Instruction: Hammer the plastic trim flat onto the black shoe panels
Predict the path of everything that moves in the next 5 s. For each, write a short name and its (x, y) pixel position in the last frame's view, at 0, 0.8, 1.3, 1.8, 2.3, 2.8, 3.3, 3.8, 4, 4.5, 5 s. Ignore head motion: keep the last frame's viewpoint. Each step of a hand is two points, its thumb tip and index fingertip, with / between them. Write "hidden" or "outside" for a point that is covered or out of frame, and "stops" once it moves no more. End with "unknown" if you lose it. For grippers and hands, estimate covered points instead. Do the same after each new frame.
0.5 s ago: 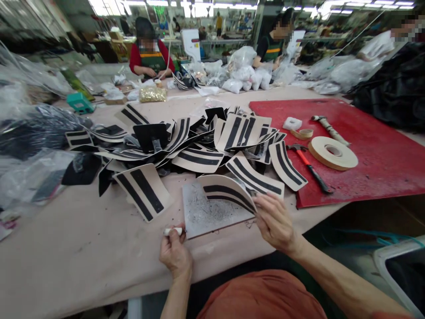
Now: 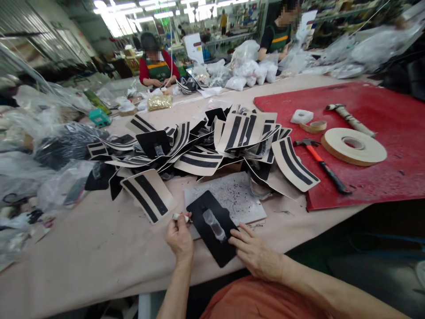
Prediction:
claw hammer with red and black handle: (319, 159) (319, 159) (316, 155) (327, 161) (264, 208) (252, 200) (242, 184) (252, 178) (237, 192) (239, 189) (243, 191)
small white-wrapped punch tool: (181, 217) (208, 195) (203, 197) (204, 196) (207, 195) (208, 194) (212, 197) stops
black panel with striped back and plastic trim: (214, 226) (227, 229) stops
left hand: (182, 214)/(186, 213) (208, 193)/(209, 192) (208, 194)/(207, 193) (203, 194)/(204, 193) (208, 194)/(211, 194) (213, 196)/(213, 195) (216, 201)/(217, 198) (215, 201)/(218, 199) (216, 201)/(218, 201) (216, 201)/(218, 199) (216, 200)/(217, 197)
right hand: (240, 258)/(236, 260) (229, 223)/(224, 210) (325, 170)/(328, 167) (319, 155)/(325, 160) (268, 215)/(270, 227) (251, 206)/(256, 215) (244, 194)/(248, 201) (246, 187)/(249, 194) (241, 200)/(247, 203) (241, 196)/(245, 200) (243, 194)/(246, 196)

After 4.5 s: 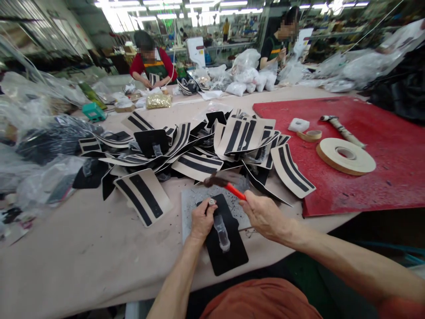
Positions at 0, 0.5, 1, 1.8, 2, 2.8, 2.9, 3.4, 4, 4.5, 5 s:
claw hammer with red and black handle: (239, 194) (241, 195) (243, 200) (243, 200) (243, 200) (243, 199) (243, 199) (241, 199) (254, 196) (242, 210) (244, 204)
small white-wrapped punch tool: (212, 202) (211, 203) (204, 200) (172, 218) (191, 208) (208, 204) (209, 204) (213, 207) stops
left hand: (214, 205)/(216, 204) (214, 205)/(216, 202) (202, 198)/(203, 198) (173, 216)/(174, 213) (194, 208)/(194, 204) (211, 204)/(212, 204) (212, 205)/(212, 204) (217, 210)/(218, 208) stops
right hand: (241, 201)/(245, 205) (242, 199)/(245, 201) (220, 222)/(214, 212) (223, 239)/(226, 225) (225, 247)/(223, 227) (245, 207)/(249, 204) (246, 207)/(248, 204) (241, 202)/(244, 211) (250, 204)/(252, 209) (246, 213)/(250, 216) (227, 216)/(224, 205)

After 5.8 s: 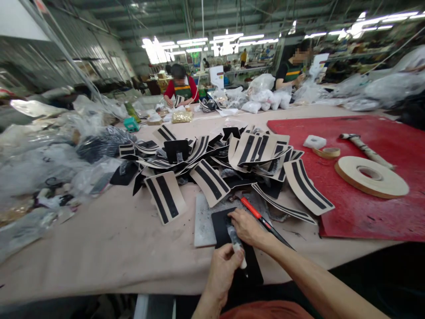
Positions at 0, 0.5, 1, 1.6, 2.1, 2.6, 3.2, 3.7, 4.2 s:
claw hammer with red and black handle: (254, 212) (254, 212) (254, 212) (254, 212) (254, 212) (254, 212) (255, 215) (247, 200) (253, 212)
small white-wrapped punch tool: (240, 259) (190, 264) (141, 270) (209, 220) (215, 206) (217, 207) (220, 210) stops
black panel with striped back and plastic trim: (210, 182) (209, 184) (225, 200) (232, 238) (227, 241) (229, 241) (231, 246) stops
right hand: (234, 220)/(228, 219) (218, 187)/(224, 184) (238, 230)/(228, 220) (231, 240)/(228, 221) (223, 238)/(225, 222) (225, 233)/(225, 221) (250, 222)/(254, 227) (253, 205)/(260, 213) (259, 222)/(265, 229)

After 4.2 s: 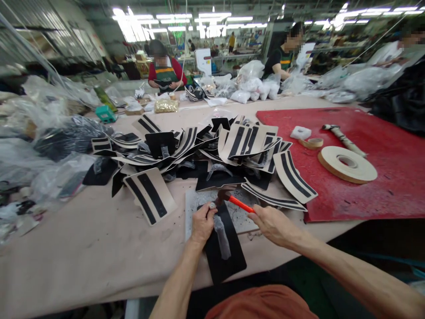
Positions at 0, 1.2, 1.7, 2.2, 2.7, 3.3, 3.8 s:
claw hammer with red and black handle: (244, 206) (248, 210) (248, 210) (248, 210) (245, 211) (235, 205) (226, 207)
small white-wrapped punch tool: (212, 206) (126, 241) (193, 208) (200, 202) (203, 203) (206, 204) (206, 206)
black panel with striped back and plastic trim: (223, 240) (189, 215) (213, 236) (215, 235) (218, 238) stops
left hand: (214, 209)/(217, 208) (131, 234)/(128, 235) (197, 206)/(196, 204) (202, 200)/(202, 200) (207, 204)/(207, 202) (208, 207)/(211, 206) (208, 208)/(211, 208)
right hand: (250, 215)/(255, 221) (200, 215)/(201, 209) (208, 251)/(216, 242) (217, 238)/(223, 234) (245, 216)/(249, 217) (236, 211)/(243, 223) (232, 207)/(238, 212)

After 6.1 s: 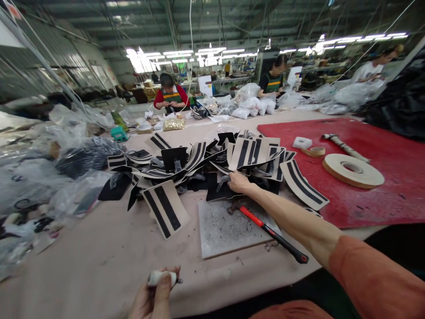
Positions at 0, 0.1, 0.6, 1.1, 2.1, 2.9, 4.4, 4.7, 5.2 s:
claw hammer with red and black handle: (256, 220) (256, 220) (256, 220) (253, 216) (248, 223) (252, 202) (254, 205) stops
small white-wrapped punch tool: (163, 278) (174, 266) (204, 217) (215, 218) (213, 207) (219, 207) (204, 199) (180, 206) (212, 208)
black panel with striped back and plastic trim: (226, 187) (224, 187) (223, 235) (236, 236) (236, 236) (236, 236) (235, 235) (219, 232) (237, 239)
left hand: (171, 269)/(168, 267) (177, 262)/(173, 261) (205, 214)/(206, 216) (219, 216)/(218, 217) (216, 205)/(213, 205) (222, 208)/(223, 206) (207, 195)/(207, 199) (184, 200)/(183, 204) (215, 206)/(213, 205)
right hand: (228, 181)/(230, 178) (227, 180)/(228, 178) (216, 234)/(217, 219) (256, 219)/(257, 218) (246, 227)/(247, 228) (257, 211)/(261, 223) (231, 232)/(225, 231) (222, 220)/(217, 216) (232, 235)/(231, 223)

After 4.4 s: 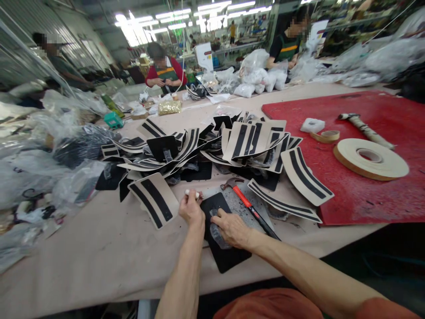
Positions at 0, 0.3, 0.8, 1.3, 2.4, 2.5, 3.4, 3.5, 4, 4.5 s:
claw hammer with red and black handle: (246, 201) (246, 201) (246, 201) (246, 201) (246, 187) (242, 199) (248, 202) (242, 196) stops
small white-wrapped punch tool: (193, 194) (158, 207) (199, 204) (211, 202) (217, 204) (217, 204) (217, 205) (217, 204) (182, 215) (149, 305)
black panel with striped back and plastic trim: (223, 231) (202, 232) (224, 237) (229, 239) (230, 240) (230, 240) (230, 240) (230, 240) (220, 236) hidden
left hand: (195, 190)/(196, 193) (161, 201)/(162, 204) (202, 203)/(202, 201) (213, 202)/(212, 200) (219, 207)/(221, 204) (219, 207)/(221, 205) (220, 207)/(222, 206) (220, 208)/(222, 207) (180, 212)/(182, 214) (150, 295)/(153, 296)
right hand: (220, 227)/(214, 225) (208, 219)/(203, 214) (219, 232)/(221, 218) (223, 229)/(222, 220) (250, 206)/(253, 212) (251, 212)/(256, 214) (251, 210)/(254, 211) (239, 216)/(236, 206) (221, 207)/(219, 204) (115, 251)/(117, 233)

